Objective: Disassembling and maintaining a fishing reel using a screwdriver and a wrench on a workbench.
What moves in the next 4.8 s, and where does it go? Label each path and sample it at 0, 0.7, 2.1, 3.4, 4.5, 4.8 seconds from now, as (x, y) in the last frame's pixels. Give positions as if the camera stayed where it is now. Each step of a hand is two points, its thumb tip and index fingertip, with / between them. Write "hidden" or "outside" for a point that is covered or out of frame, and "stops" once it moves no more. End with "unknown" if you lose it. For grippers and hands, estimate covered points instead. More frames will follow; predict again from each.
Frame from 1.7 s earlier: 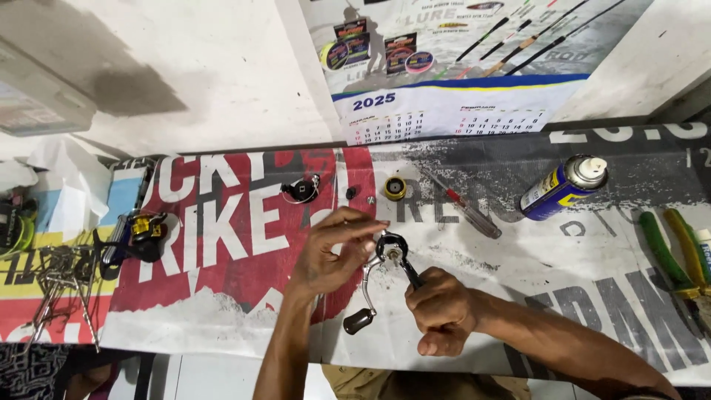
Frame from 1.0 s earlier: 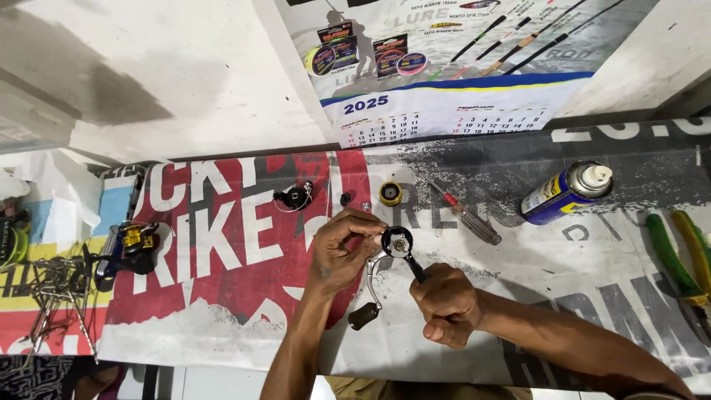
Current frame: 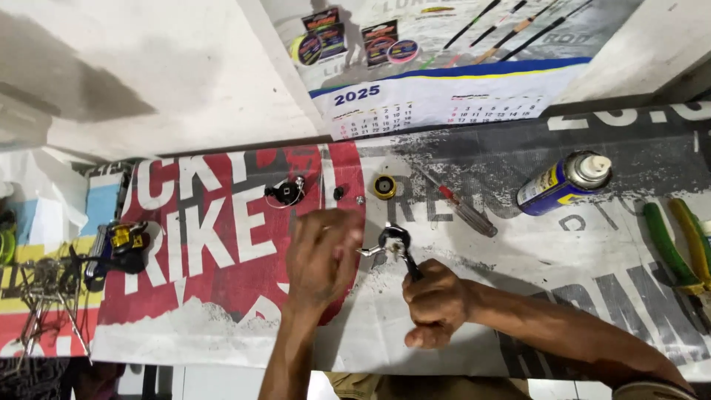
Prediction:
black fishing reel body with silver crank handle: (394, 242) (395, 269) (385, 243) (387, 239) (392, 235) (392, 245)
left hand: (352, 234)/(355, 219) (402, 290)/(383, 251) (333, 331)/(352, 233) (372, 266)/(342, 282) (334, 269)/(341, 292) (322, 233)/(329, 252)
right hand: (406, 338)/(432, 319) (413, 364)/(437, 340) (479, 305)/(459, 299) (422, 290)/(439, 307) (415, 303)/(433, 307) (410, 316)/(430, 323)

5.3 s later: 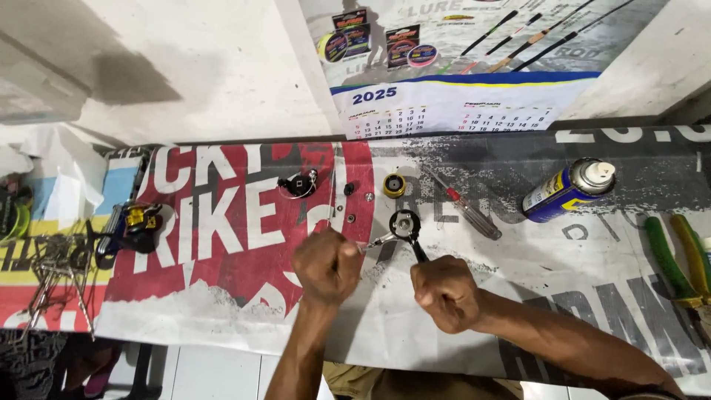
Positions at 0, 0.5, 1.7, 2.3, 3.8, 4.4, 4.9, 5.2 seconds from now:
black fishing reel body with silver crank handle: (404, 228) (398, 241) (411, 227) (413, 231) (406, 240) (412, 220) (408, 235) (411, 231)
left hand: (345, 252)/(345, 264) (335, 225)/(329, 248) (373, 236)/(370, 264) (363, 264)/(369, 282) (342, 224)/(346, 249) (393, 277)/(394, 286) (340, 244)/(350, 262) (355, 263)/(364, 279)
right hand: (416, 292)/(427, 306) (423, 313)/(433, 322) (406, 287)/(446, 304) (410, 286)/(432, 298) (405, 292)/(444, 301) (415, 269)/(450, 284) (405, 302)/(441, 303) (407, 292)/(438, 299)

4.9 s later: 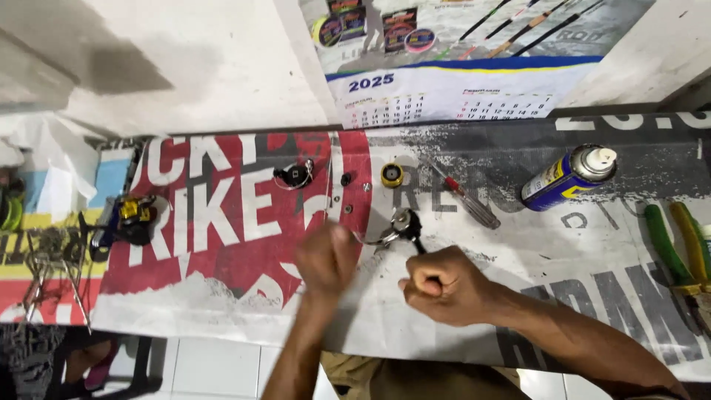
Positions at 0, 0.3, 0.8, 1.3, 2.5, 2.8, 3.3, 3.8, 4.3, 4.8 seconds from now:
black fishing reel body with silver crank handle: (405, 226) (409, 222) (406, 227) (392, 241) (387, 264) (389, 261) (382, 286) (387, 278) (398, 251) (399, 242)
left hand: (337, 235)/(347, 254) (352, 254)/(362, 271) (350, 229)/(359, 245) (330, 228)/(340, 231) (380, 279)/(373, 247) (382, 282)/(372, 234) (358, 262)/(393, 264) (373, 250)/(409, 268) (380, 263)/(388, 232) (383, 252)/(377, 242)
right hand: (403, 293)/(439, 293) (405, 282)/(436, 290) (405, 295)/(450, 306) (388, 307)/(426, 317) (394, 315)/(427, 326) (396, 313)/(432, 324) (419, 352)/(463, 346) (417, 342)/(463, 339) (438, 311)/(474, 308) (455, 263)/(482, 262)

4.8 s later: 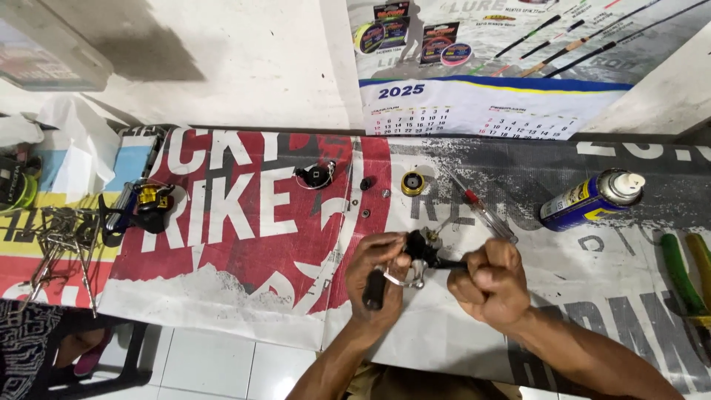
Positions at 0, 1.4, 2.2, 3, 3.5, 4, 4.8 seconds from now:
black fishing reel body with silver crank handle: (420, 250) (447, 217) (429, 245) (434, 247) (428, 243) (439, 239) (433, 241)
left hand: (404, 259)/(399, 248) (396, 256)/(393, 244) (375, 249)/(374, 232) (374, 238)/(374, 230) (367, 255)/(372, 267) (390, 263)/(389, 260) (386, 251)/(391, 253)
right hand: (475, 276)/(501, 277) (485, 273)/(493, 286) (441, 298)/(476, 307) (436, 337)/(461, 346) (426, 303)/(442, 320) (444, 307)/(459, 323) (429, 280)/(442, 302)

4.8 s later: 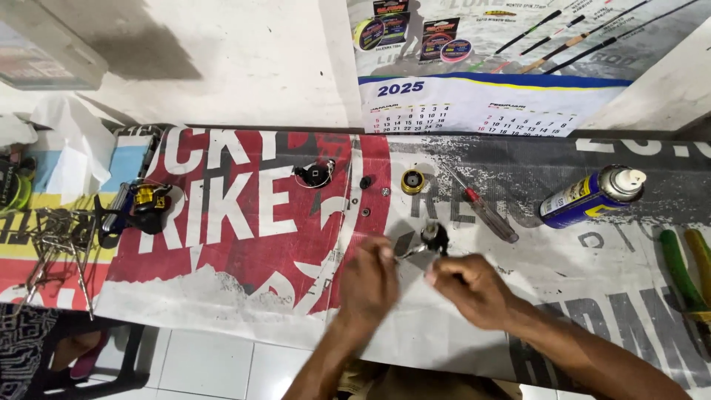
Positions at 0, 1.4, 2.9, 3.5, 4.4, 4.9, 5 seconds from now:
black fishing reel body with silver crank handle: (433, 238) (443, 223) (432, 242) (435, 249) (435, 252) (439, 237) (446, 236)
left hand: (387, 248)/(391, 250) (397, 267)/(402, 269) (373, 246)/(371, 242) (407, 290)/(411, 286) (371, 244)/(367, 238) (420, 285)/(405, 291) (404, 290)/(394, 295)
right hand: (431, 277)/(443, 298) (451, 279)/(465, 297) (435, 316)/(467, 322) (439, 332)/(475, 329) (434, 337)/(465, 336) (444, 310)/(473, 316) (447, 304)/(480, 311)

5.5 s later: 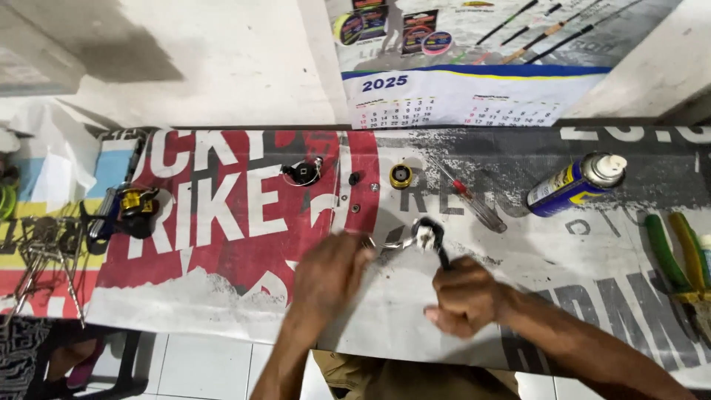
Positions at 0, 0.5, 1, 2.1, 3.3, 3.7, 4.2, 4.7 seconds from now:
black fishing reel body with silver crank handle: (428, 234) (413, 249) (421, 235) (425, 227) (425, 242) (432, 229) (437, 225) (426, 236)
left hand: (370, 256)/(362, 249) (364, 248)/(360, 238) (396, 289)/(405, 295) (400, 291)/(394, 293) (369, 242)/(361, 224) (410, 297)/(401, 285) (413, 293)/(391, 289) (371, 243)/(366, 242)
right hand: (433, 308)/(458, 314) (421, 332)/(455, 329) (437, 314)/(458, 316) (429, 300)/(453, 305) (431, 321)/(467, 318) (442, 290)/(469, 301) (458, 278)/(472, 295) (450, 277)/(465, 296)

